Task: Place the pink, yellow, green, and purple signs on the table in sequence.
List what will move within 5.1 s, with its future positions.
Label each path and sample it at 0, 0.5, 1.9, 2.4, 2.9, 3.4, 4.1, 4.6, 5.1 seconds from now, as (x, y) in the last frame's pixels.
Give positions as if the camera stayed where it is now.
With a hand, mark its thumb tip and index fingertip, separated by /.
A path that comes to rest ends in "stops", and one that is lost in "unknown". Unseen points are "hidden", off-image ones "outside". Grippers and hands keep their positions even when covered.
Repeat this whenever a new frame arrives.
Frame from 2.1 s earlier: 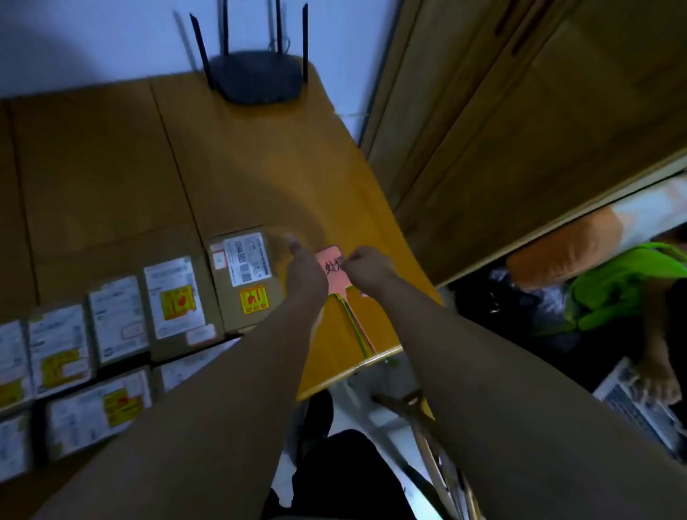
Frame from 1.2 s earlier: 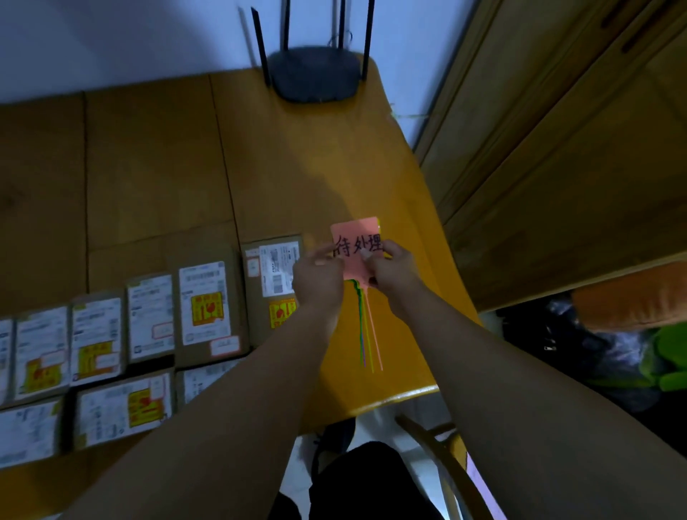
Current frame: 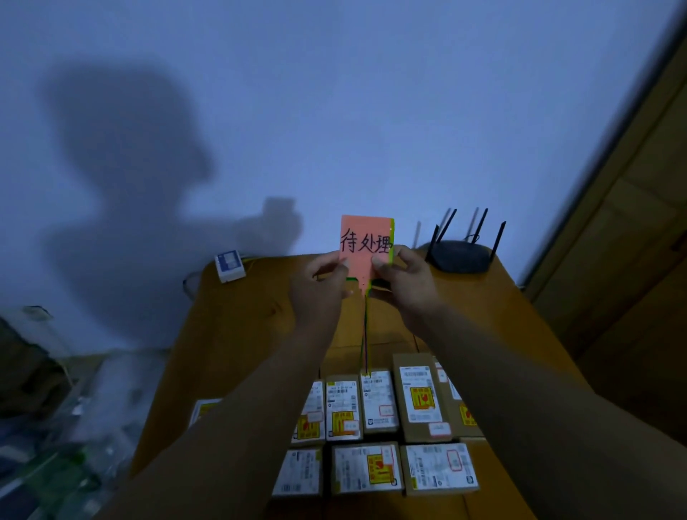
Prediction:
pink sign: (365, 244) (323, 253) (207, 314) stops
yellow sign: (391, 238) (346, 243) (237, 331) (261, 308) (295, 299) (307, 302) stops
green sign: hidden (353, 248) (252, 326) (276, 305) (312, 297) (344, 303) (358, 303) (367, 299) (394, 291)
purple sign: hidden hidden hidden hidden hidden (335, 282) (353, 281) (374, 278) (409, 281)
left hand: (345, 265)/(346, 256) (312, 272)/(306, 265) (193, 321)/(193, 322) (206, 330)/(202, 320) (281, 306)/(278, 306) (297, 308)/(295, 307) (311, 320)/(305, 308) (359, 303)/(358, 298) (384, 299)/(381, 293)
right hand: (375, 260)/(372, 258) (341, 262)/(340, 262) (235, 332)/(239, 330) (255, 311)/(261, 310) (296, 302)/(299, 302) (343, 300)/(343, 301) (360, 300)/(359, 301) (368, 297)/(368, 298) (404, 294)/(402, 292)

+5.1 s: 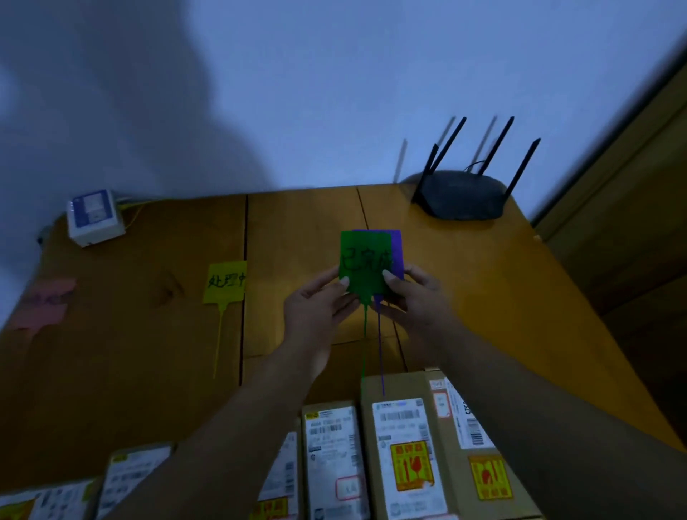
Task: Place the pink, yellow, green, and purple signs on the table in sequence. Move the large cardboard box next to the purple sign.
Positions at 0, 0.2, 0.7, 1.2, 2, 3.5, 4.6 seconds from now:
green sign: (365, 263) (377, 257) (383, 273) stops
purple sign: (395, 255) (421, 258) (473, 273) (467, 269) (498, 267) (489, 269) (489, 269)
large flat cardboard box: (474, 445) (474, 445) (474, 445) (474, 445) (474, 445) (488, 447) (547, 393)
left hand: (346, 283)/(342, 270) (364, 283)/(362, 273) (380, 284)/(373, 284) (403, 289)/(388, 270) (495, 278)/(484, 275) (497, 413)/(481, 384) (476, 373)/(451, 348)
right hand: (383, 274)/(379, 268) (421, 267)/(417, 262) (481, 280)/(474, 277) (476, 275)/(470, 272) (517, 275)/(515, 275) (488, 419)/(504, 391) (556, 380)/(541, 310)

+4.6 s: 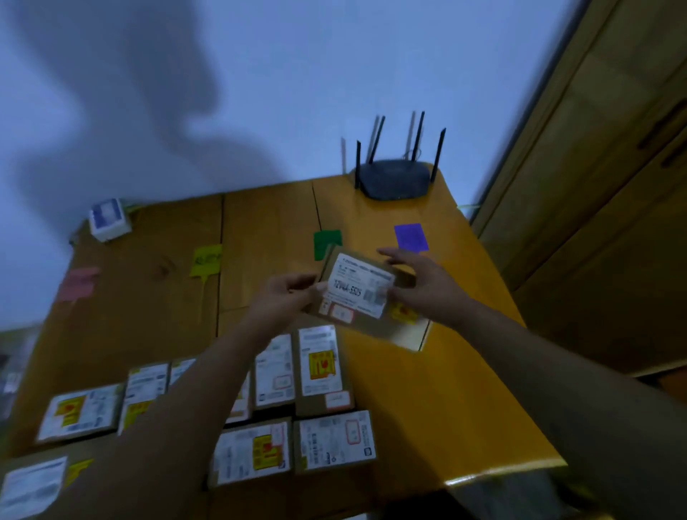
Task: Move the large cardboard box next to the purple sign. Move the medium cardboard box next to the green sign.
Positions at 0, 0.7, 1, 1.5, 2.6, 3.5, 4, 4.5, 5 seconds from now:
large flat cardboard box: (372, 297) (295, 234) (309, 248) (411, 281) (460, 264) stops
medium cardboard box: (321, 362) (321, 362) (321, 362) (321, 362) (321, 362) (321, 362) (331, 329) (292, 244) (306, 293)
left hand: (325, 286)/(321, 277) (205, 261)/(202, 247) (222, 268)/(221, 262) (364, 291)/(356, 283) (429, 263)/(423, 258) (284, 369)/(283, 359) (307, 343)/(304, 325) (263, 277)/(245, 246) (278, 310)/(266, 288)
right hand: (382, 291)/(381, 251) (345, 248)/(355, 224) (357, 250)/(368, 241) (452, 279)/(458, 278) (500, 250)/(507, 246) (320, 361)/(345, 330) (337, 335)/(344, 321) (324, 266)/(328, 233) (331, 297)/(334, 276)

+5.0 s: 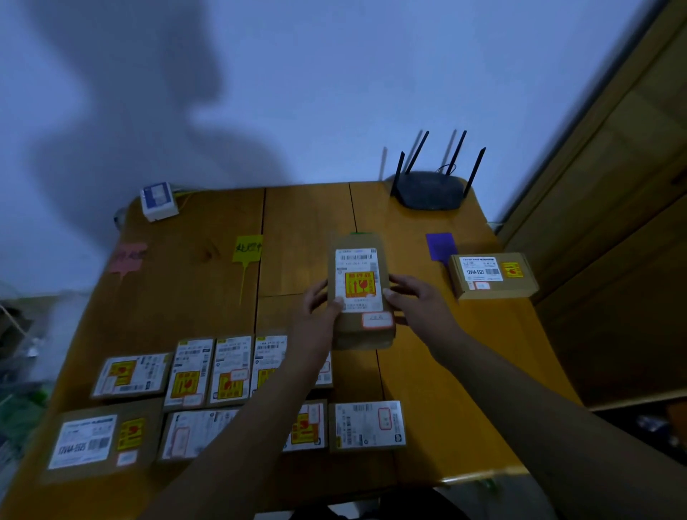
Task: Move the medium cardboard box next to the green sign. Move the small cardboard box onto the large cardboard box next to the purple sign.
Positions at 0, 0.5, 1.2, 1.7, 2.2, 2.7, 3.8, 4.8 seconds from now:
medium cardboard box: (360, 285) (383, 315) (397, 285) stops
small box with white label: (368, 425) (368, 425) (368, 425) (368, 425) (368, 425) (378, 420) (335, 300) (494, 326)
left hand: (339, 297)/(327, 276) (356, 320)/(356, 303) (383, 297)/(376, 284) (385, 288)/(367, 272) (341, 377)/(340, 355) (359, 452)/(357, 395) (299, 294)/(305, 273) (488, 329)/(487, 322)
right hand: (388, 290)/(388, 272) (403, 317)/(409, 304) (413, 288)/(414, 276) (408, 275)/(411, 266) (359, 367)/(359, 359) (405, 398)/(409, 382) (349, 347)/(353, 297) (507, 331)/(503, 327)

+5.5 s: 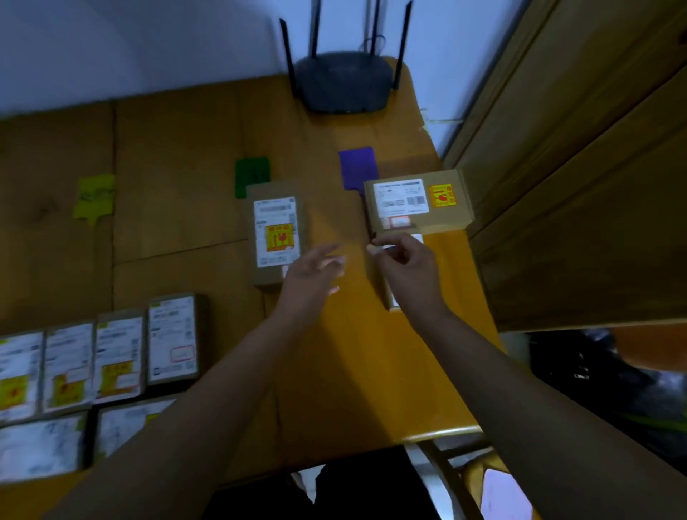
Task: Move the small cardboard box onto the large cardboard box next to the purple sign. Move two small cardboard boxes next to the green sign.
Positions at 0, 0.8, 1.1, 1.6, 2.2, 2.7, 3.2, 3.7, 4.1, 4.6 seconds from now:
small box with white label: (173, 338) (173, 338) (170, 337) (185, 331) (175, 334) (69, 307) outside outside outside (189, 323)
small box with yellow fragile sticker: (119, 356) (119, 356) (119, 356) (117, 343) (135, 345) (40, 311) outside outside (43, 303) (193, 292)
left hand: (341, 263)/(340, 247) (76, 365)/(87, 345) (130, 351)/(140, 329) (118, 359)/(114, 333) (107, 363)/(111, 335) outside outside outside outside (156, 332)/(151, 296)
right hand: (373, 249)/(376, 246) (172, 345)/(190, 323) (182, 343)/(207, 323) (188, 342)/(207, 327) (188, 344)/(205, 325) (108, 319)/(142, 284) outside/(14, 274) (24, 318)/(52, 272) (100, 324)/(135, 278) (262, 306)/(276, 276)

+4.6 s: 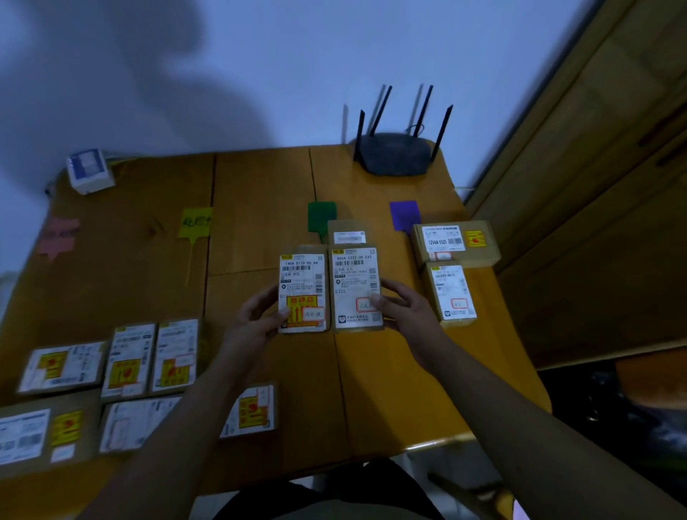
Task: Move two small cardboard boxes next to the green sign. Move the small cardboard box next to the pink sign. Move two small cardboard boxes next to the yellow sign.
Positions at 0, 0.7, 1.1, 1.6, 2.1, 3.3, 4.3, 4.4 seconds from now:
small box with white label: (356, 287) (349, 342) (350, 340) (345, 335) stops
small box with yellow fragile sticker: (303, 291) (290, 299) (277, 327) (265, 312) (181, 324) (40, 272) (36, 280) (36, 280)
small box with yellow fragile sticker: (129, 360) (129, 360) (129, 360) (129, 360) (129, 360) (129, 360) (136, 356) (142, 353)
left hand: (285, 314)/(280, 288) (272, 322)/(268, 299) (260, 348)/(255, 323) (252, 333)/(242, 308) (171, 347)/(162, 323) (34, 286)/(40, 272) (135, 335)/(119, 337) (144, 331)/(125, 334)
right hand: (370, 296)/(376, 278) (362, 347)/(366, 331) (359, 345)/(367, 334) (297, 305)/(302, 291) (208, 320)/(216, 288) (62, 284)/(80, 271) (181, 347)/(209, 332) (184, 345)/(202, 335)

